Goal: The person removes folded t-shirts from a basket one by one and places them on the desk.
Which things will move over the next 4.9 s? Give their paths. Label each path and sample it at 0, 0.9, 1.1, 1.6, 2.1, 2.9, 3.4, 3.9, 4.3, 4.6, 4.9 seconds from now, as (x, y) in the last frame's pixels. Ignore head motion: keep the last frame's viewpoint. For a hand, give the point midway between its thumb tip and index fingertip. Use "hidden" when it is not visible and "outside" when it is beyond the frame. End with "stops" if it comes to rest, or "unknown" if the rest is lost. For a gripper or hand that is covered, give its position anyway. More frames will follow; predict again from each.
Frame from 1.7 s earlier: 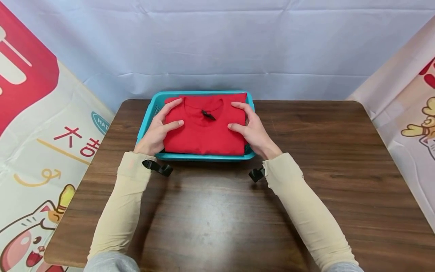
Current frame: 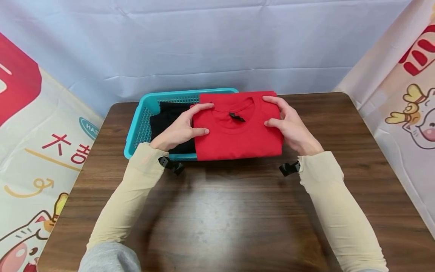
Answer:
red folded t-shirt: (239, 127) (270, 118) (279, 118) (290, 123) (289, 129) (285, 135) (285, 135) (283, 138) stops
left hand: (217, 118) (248, 115) (254, 115) (266, 123) (267, 127) (267, 130) (267, 131) (265, 129) (256, 127) (243, 124) (226, 121)
right hand: (268, 109) (305, 100) (314, 99) (322, 105) (319, 113) (315, 120) (313, 119) (314, 116) (309, 116) (296, 119) (282, 118)

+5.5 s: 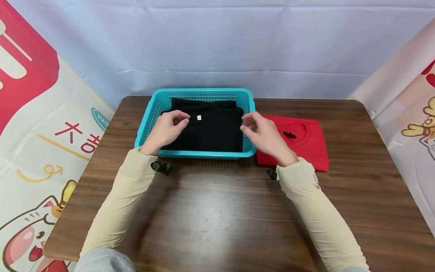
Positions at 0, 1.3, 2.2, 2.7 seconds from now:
left hand: (194, 120) (176, 129) (176, 129) (170, 124)
right hand: (247, 123) (230, 130) (229, 126) (231, 117)

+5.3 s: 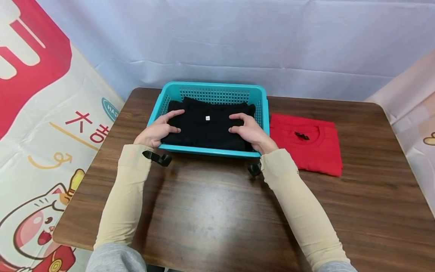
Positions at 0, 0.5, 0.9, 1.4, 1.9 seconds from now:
left hand: (186, 120) (185, 115) (183, 113) (184, 106) (186, 107)
right hand: (235, 123) (235, 117) (237, 115) (241, 108) (246, 104)

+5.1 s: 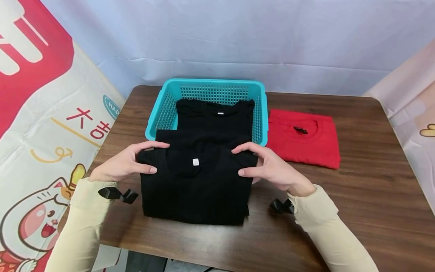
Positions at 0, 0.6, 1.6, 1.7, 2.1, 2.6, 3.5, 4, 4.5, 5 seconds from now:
plain black folded t-shirt: (197, 179) (198, 194) (203, 197) stops
left hand: (168, 158) (172, 173) (183, 166) (184, 166) (184, 167) (183, 168) (178, 163) (168, 159) (184, 130) (195, 119)
right hand: (241, 162) (239, 177) (243, 174) (244, 174) (245, 173) (248, 174) (255, 173) (261, 170) (245, 136) (236, 129)

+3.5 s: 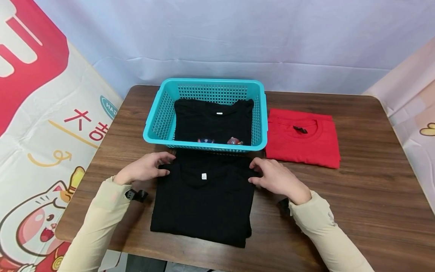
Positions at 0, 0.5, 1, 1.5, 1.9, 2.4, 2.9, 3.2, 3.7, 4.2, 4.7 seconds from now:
left hand: (177, 164) (167, 161) (182, 131) (193, 120) (191, 121) (191, 121) (192, 125) (191, 125) (189, 120) stops
right hand: (255, 174) (261, 171) (245, 137) (235, 129) (237, 127) (238, 123) (233, 129) (234, 123) stops

